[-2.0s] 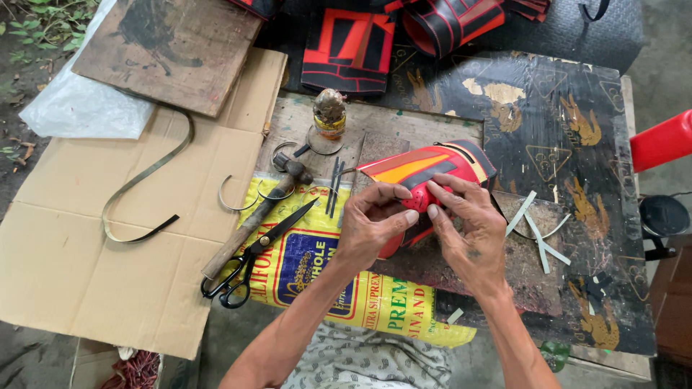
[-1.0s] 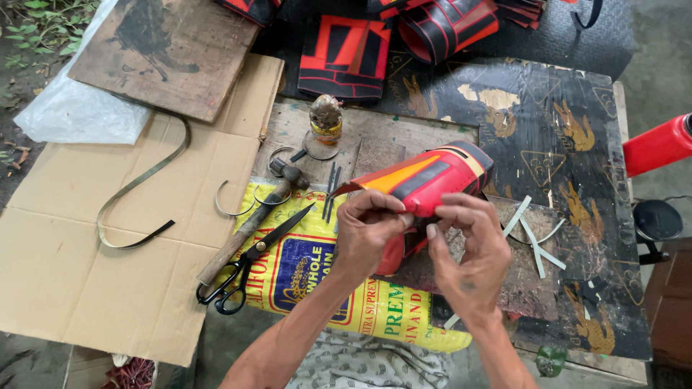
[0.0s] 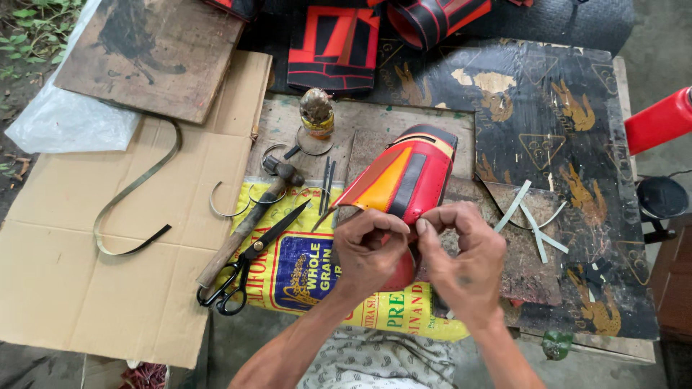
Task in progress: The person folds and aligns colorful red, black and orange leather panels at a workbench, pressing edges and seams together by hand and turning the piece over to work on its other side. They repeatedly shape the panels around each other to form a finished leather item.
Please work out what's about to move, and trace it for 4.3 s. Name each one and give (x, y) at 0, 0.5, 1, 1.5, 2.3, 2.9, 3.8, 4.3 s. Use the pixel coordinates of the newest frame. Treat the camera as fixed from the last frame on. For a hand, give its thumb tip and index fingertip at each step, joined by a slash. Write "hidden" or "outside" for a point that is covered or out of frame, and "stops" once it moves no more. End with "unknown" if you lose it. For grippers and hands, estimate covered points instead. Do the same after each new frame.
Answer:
red, black and orange leather piece: (402, 182) (395, 184) (410, 199) (414, 194) (398, 183) (411, 178) stops
left hand: (404, 230)/(401, 232) (405, 237)/(404, 238) (403, 212)/(410, 184) (396, 169)/(427, 161) (416, 232)/(397, 188) (403, 197)/(408, 196) (407, 206)/(406, 210) (407, 208)/(407, 213)
right hand: (424, 226)/(429, 222) (430, 228)/(430, 225) (449, 209)/(446, 201) (430, 192)/(441, 170) (426, 175)/(443, 176) (427, 186)/(435, 164) (426, 208)/(425, 177) (424, 210)/(423, 180)

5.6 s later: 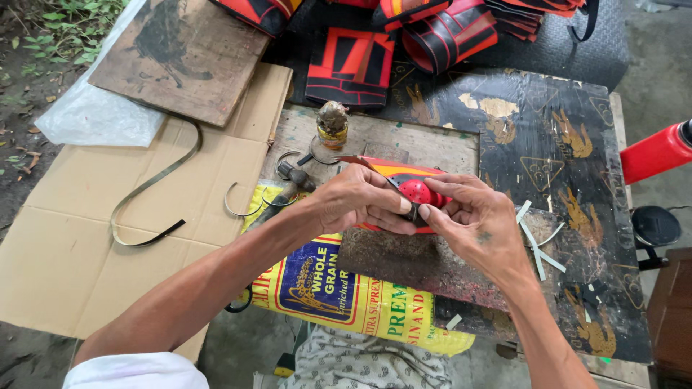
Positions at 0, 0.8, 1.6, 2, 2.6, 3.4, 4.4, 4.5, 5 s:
red, black and orange leather piece: (409, 192) (399, 203) (403, 214) (398, 214) (398, 214) (398, 215) (414, 221) (421, 219) (445, 216)
left hand: (402, 202)/(410, 204) (387, 191)/(388, 190) (396, 196)/(391, 196) (390, 199)/(392, 194) (391, 201)/(390, 197) (389, 205)/(396, 207) (398, 228)/(404, 230) (404, 236)/(409, 237) (434, 257)/(440, 254)
right hand: (427, 212)/(427, 184) (410, 221)/(414, 169) (411, 209)/(407, 175) (410, 204)/(408, 173) (407, 206)/(407, 174) (413, 208)/(409, 189) (432, 239)/(436, 230) (437, 247)/(443, 239) (458, 266)/(463, 256)

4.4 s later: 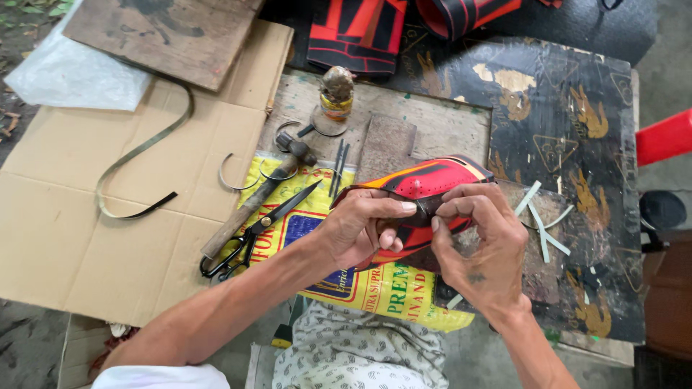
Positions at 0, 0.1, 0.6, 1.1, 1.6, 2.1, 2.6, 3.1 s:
red, black and orange leather piece: (422, 200) (430, 198) (455, 196) (457, 197) (460, 199) (446, 204) (450, 201) (426, 254)
left hand: (404, 206)/(410, 209) (410, 215)/(415, 216) (441, 239)/(447, 235) (437, 244)/(444, 243) (454, 262)/(462, 257) (429, 245)/(451, 227) (417, 206)/(430, 163) (422, 244)/(433, 209)
right hand: (440, 219)/(446, 211) (446, 229)/(453, 220) (466, 248)/(473, 239) (470, 251)/(478, 245) (477, 253)/(484, 249) (454, 247)/(471, 191) (458, 225)/(468, 179) (436, 263)/(445, 212)

